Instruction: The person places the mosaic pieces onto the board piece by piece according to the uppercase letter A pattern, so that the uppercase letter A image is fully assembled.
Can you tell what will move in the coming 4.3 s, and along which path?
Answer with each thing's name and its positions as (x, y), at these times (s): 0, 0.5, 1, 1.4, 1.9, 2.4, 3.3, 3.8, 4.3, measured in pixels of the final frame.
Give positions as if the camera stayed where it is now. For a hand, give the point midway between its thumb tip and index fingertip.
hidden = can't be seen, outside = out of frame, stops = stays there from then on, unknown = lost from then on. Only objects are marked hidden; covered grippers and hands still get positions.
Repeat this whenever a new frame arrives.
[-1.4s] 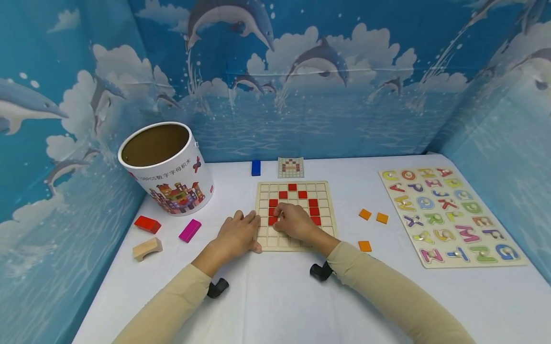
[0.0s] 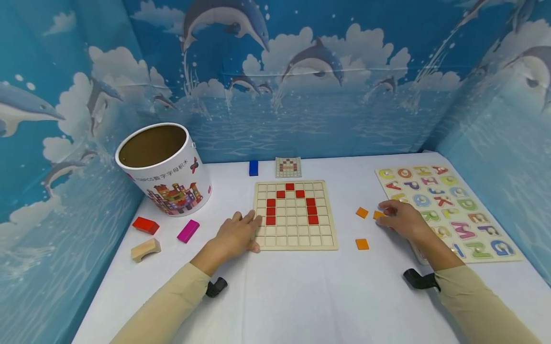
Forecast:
orange square mosaic tile: (379, 216) (379, 217) (381, 214) (373, 201) (321, 194) (282, 210) stops
right hand: (386, 213) (384, 216) (383, 214) (374, 201) (328, 194) (290, 211) (352, 196) (366, 212) (367, 212)

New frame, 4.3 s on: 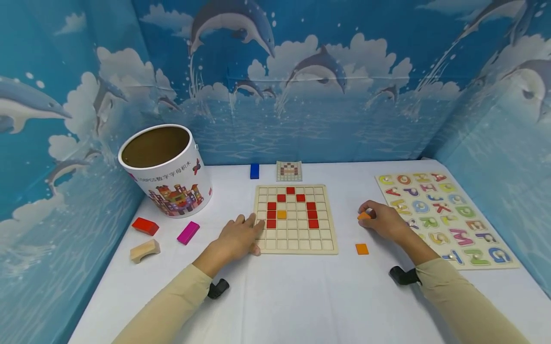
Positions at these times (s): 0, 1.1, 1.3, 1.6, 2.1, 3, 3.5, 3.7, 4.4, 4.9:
orange square mosaic tile: (364, 217) (352, 200) (330, 200) (298, 210) (292, 214) stops
orange square mosaic tile: (362, 249) (362, 249) (362, 249) (362, 249) (362, 249) (362, 249) (362, 248) (360, 250) (364, 249) (344, 206)
right hand: (367, 217) (359, 200) (337, 201) (306, 211) (302, 215) (368, 248) (367, 251) (367, 252) (367, 249) (353, 206)

